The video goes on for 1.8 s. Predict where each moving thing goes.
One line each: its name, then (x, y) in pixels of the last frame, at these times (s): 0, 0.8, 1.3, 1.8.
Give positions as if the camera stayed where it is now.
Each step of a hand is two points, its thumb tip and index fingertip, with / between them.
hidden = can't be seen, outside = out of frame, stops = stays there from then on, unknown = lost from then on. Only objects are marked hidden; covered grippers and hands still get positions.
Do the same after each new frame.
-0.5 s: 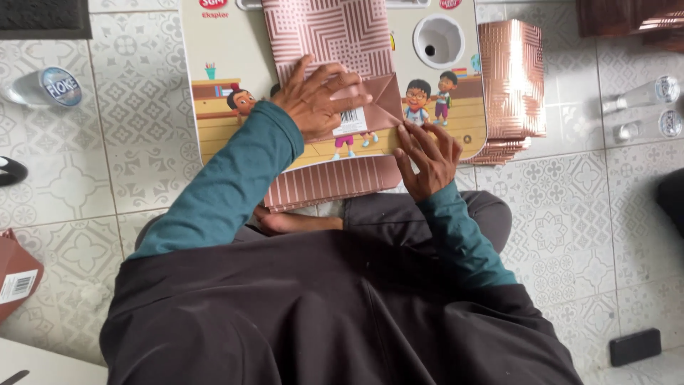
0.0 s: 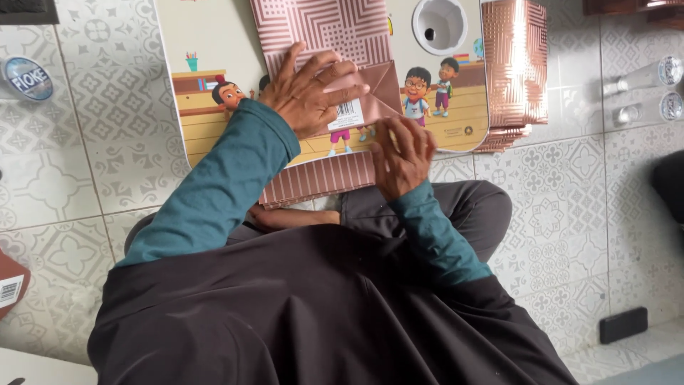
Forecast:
left hand: (334, 108)/(367, 89) (332, 109)/(364, 92) (334, 112)/(364, 90) (343, 100)/(352, 84)
right hand: (376, 145)/(379, 124) (414, 134)/(406, 120) (412, 135)/(408, 123) (379, 94)/(401, 89)

